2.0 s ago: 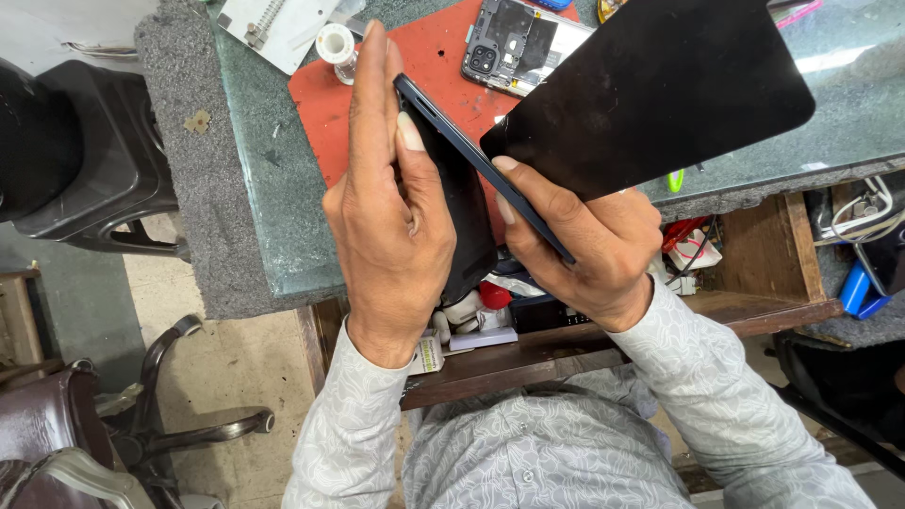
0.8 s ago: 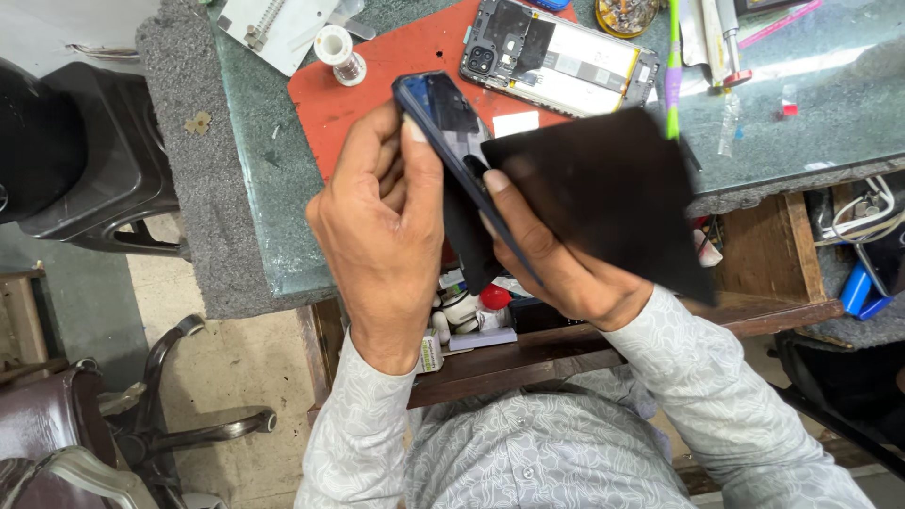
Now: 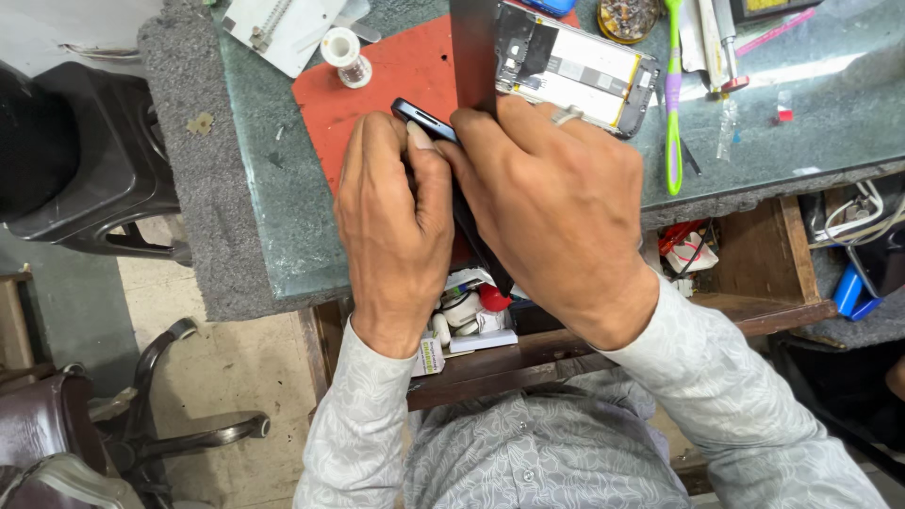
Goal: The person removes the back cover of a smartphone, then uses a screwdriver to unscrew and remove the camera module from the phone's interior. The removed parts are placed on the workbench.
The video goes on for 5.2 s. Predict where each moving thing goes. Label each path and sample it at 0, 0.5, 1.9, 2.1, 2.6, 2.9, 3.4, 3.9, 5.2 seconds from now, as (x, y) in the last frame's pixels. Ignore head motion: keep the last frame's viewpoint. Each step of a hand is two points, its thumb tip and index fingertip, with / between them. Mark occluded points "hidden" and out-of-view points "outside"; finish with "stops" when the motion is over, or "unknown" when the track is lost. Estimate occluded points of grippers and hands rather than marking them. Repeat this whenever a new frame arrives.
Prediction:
dark smartphone body: (441, 133) (434, 130) (453, 103) (453, 101) (459, 101) (438, 83) (411, 114) (488, 77) (528, 71)
blue phone back cover: (468, 226) (453, 219) (449, 180) (448, 176) (453, 180) (447, 166) (433, 169) hidden (496, 139)
thin dark metal pry sheet: (474, 49) (461, 45) (491, 26) (497, 24) (508, 19) (494, 28) (551, 32) outside outside
left hand: (418, 132)/(408, 154) (411, 142)/(406, 161) (391, 155)/(396, 186) (389, 161)/(398, 188) (394, 163)/(405, 178) (397, 155)/(403, 173) (378, 131)/(395, 146) (469, 96)/(464, 107) (456, 131)/(468, 146)
right hand: (445, 146)/(469, 137) (433, 130)/(450, 112) (442, 80)/(476, 87) (455, 81)/(476, 75) (466, 72)/(492, 76) (456, 98)/(477, 90) (451, 130)/(449, 93) (480, 100)/(499, 45) (541, 59)/(541, 43)

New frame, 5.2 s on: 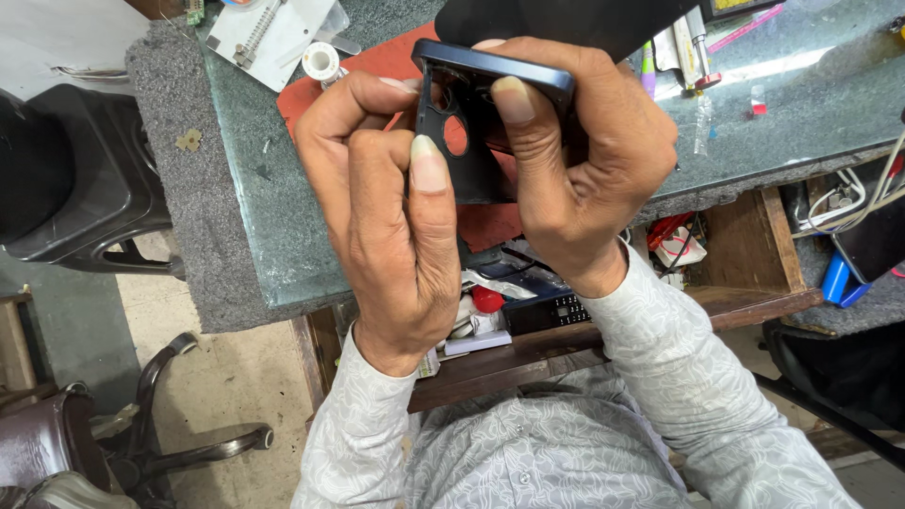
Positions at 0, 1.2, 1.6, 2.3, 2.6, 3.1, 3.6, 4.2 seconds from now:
dark smartphone body: (492, 92) (480, 109) (465, 137) (412, 112) (416, 114) (408, 125) (406, 172) (426, 187)
blue phone back cover: (467, 156) (466, 166) (476, 149) (444, 143) (450, 149) (461, 165) (473, 174) (528, 160)
thin dark metal pry sheet: (559, 17) (454, 16) (476, 10) outside stops
left hand: (427, 150)/(442, 163) (425, 123)/(398, 129) (379, 107)/(472, 82) (337, 104)/(380, 25) (343, 125)/(384, 25) (346, 126)/(395, 31) (348, 131)/(402, 29) (359, 131)/(415, 32)
right hand: (502, 81)/(504, 65) (479, 53)/(472, 66) (493, 27)/outside (484, 125)/(463, 123) (439, 149)/(427, 125) (467, 137)/(443, 147) (481, 123)/(441, 129) (590, 74)/(545, 71)

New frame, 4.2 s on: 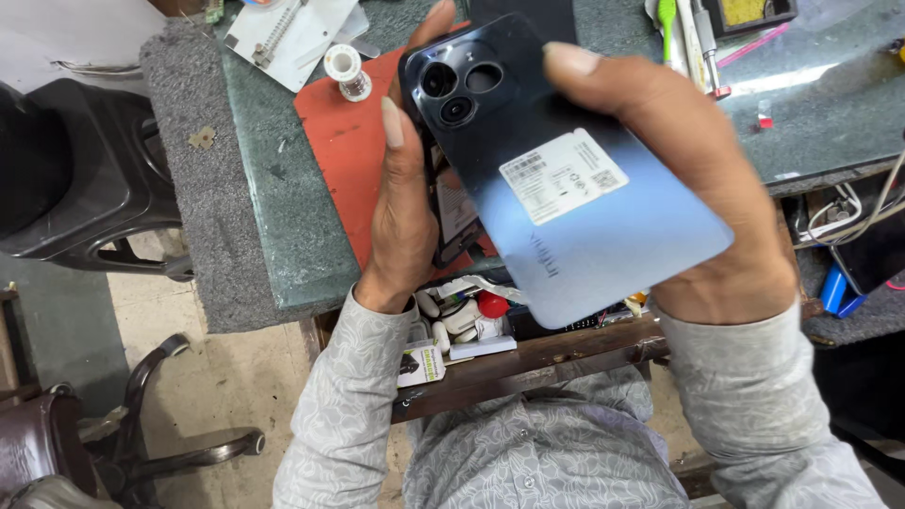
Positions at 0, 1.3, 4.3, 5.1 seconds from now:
dark smartphone body: (447, 191) (438, 218) (400, 158) (386, 160)
blue phone back cover: (552, 167) (476, 175) hidden outside
left hand: (387, 134)/(439, 38) (369, 110)/(435, 57) (285, 119)/(391, 56) (269, 122)/(371, 43)
right hand: (617, 84)/(570, 80) (577, 106)/outside unknown

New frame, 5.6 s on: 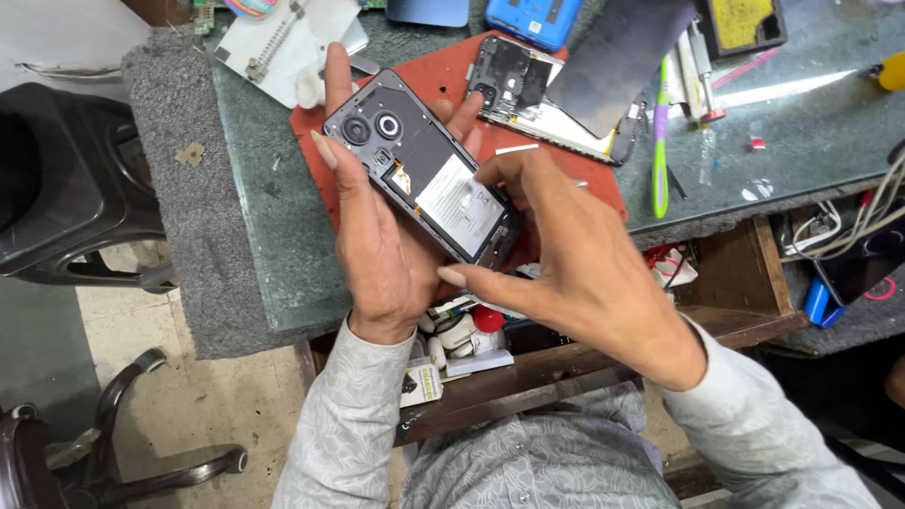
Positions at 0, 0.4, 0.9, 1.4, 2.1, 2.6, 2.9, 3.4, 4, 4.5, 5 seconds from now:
dark smartphone body: (424, 177) (485, 199) (477, 216) (478, 215) (465, 221) (469, 220) (472, 219) (474, 218) (472, 220) (480, 221) (483, 219)
silver precision screwdriver with red cap: (701, 68) (701, 68) (710, 86) (807, 78) (663, 159) (612, 157) (610, 151) (586, 159) (594, 161) (582, 163) (590, 159)
left hand: (311, 155)/(353, 69) (413, 151)/(416, 98) (425, 180)/(423, 161) (425, 174)/(419, 156) (407, 178)/(405, 159) (388, 169)/(391, 142) (401, 173)/(391, 142) (400, 172)/(395, 142) (416, 171)/(414, 149) (556, 202)/(556, 166) (560, 206)/(557, 168)
right hand: (456, 281)/(490, 169) (535, 260)/(534, 164) (724, 111)/(745, 90) (806, 109)/(818, 90) (641, 170)/(684, 105) (605, 158)/(639, 96) (600, 155)/(635, 89) (576, 164)/(599, 111) (570, 168)/(572, 125) (593, 147)/(590, 110) (596, 158)/(598, 113)

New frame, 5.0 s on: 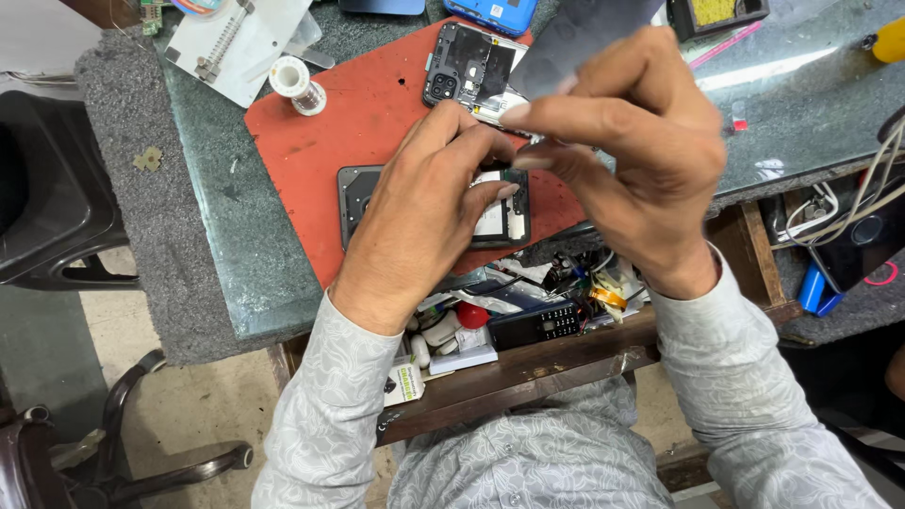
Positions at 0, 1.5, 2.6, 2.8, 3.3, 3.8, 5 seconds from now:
silver precision screwdriver with red cap: (534, 139) (568, 122) (542, 139) (558, 139) (553, 136) (549, 136) (630, 133)
left hand: (513, 190)/(505, 150) (495, 139)/(474, 139) (497, 165)/(477, 162) (501, 169)/(485, 161) (497, 167)/(487, 151) (519, 169)/(520, 148) (523, 166)/(511, 154)
right hand: (540, 137)/(525, 88) (554, 121)/(584, 57) (536, 154)/(542, 103) (540, 137)/(544, 96) (550, 126)/(547, 79) (553, 143)/(552, 83) (603, 132)/(690, 63)

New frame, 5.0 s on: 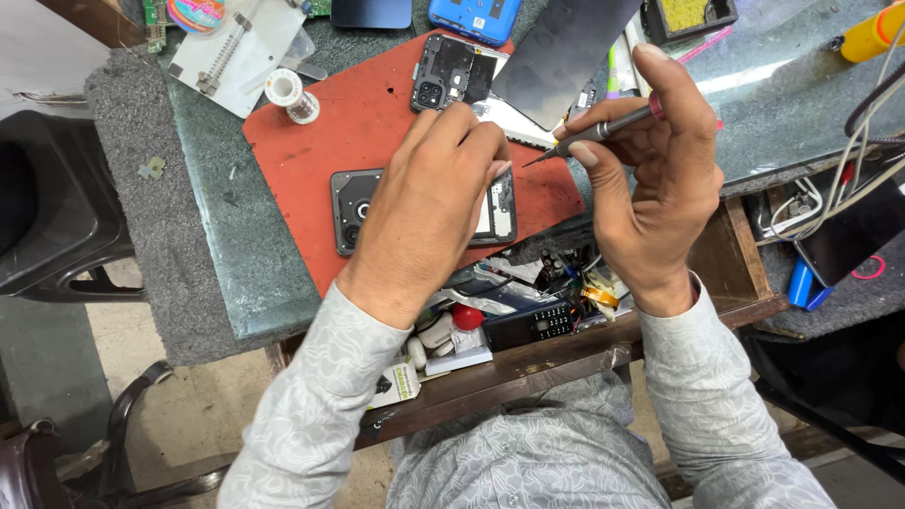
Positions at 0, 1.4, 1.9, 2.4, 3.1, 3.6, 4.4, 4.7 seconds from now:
silver precision screwdriver with red cap: (601, 131) (587, 132) (590, 133) (603, 143) (548, 168) (528, 169) stops
right hand: (578, 132)/(652, 63) (568, 138)/(637, 53) (570, 138)/(639, 56) (581, 156)/(659, 78) (536, 168)/(570, 105) (528, 172)/(518, 129) (547, 161)/(519, 111) (542, 164)/(523, 104)

